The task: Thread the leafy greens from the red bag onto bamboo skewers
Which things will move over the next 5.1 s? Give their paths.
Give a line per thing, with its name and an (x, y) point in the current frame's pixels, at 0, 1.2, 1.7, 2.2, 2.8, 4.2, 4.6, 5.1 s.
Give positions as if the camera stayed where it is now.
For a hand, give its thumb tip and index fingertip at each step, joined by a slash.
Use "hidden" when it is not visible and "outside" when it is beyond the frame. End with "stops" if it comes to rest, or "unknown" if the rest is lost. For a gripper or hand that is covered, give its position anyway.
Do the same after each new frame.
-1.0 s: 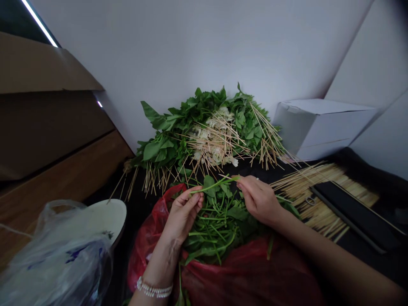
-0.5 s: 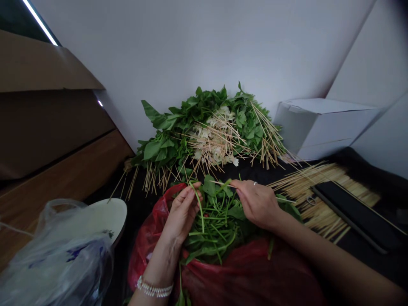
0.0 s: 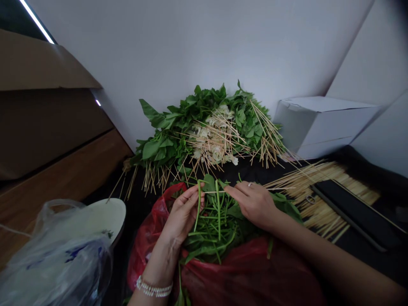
bamboo skewer: (245, 194) (249, 196) (249, 196) (250, 197) (253, 200) (256, 189) (273, 181) (274, 182)
thick green stem: (219, 209) (215, 205) (216, 205) (215, 206) (215, 210) (224, 232) (239, 190) (238, 194)
slender green stem: (198, 207) (198, 212) (198, 211) (198, 213) (205, 221) (222, 220) (230, 187) (230, 190)
left hand: (202, 194)/(203, 184) (207, 196)/(206, 188) (205, 195)/(206, 187) (207, 196)/(207, 190) (215, 202)/(217, 200) (218, 205)/(218, 204) (204, 199)/(207, 190) (210, 209)/(218, 195)
right hand: (235, 192)/(225, 190) (237, 195)/(223, 191) (236, 196)/(223, 191) (236, 197)/(223, 194) (231, 200)/(220, 198) (232, 200)/(220, 201) (251, 179)/(244, 180) (249, 179)/(243, 180)

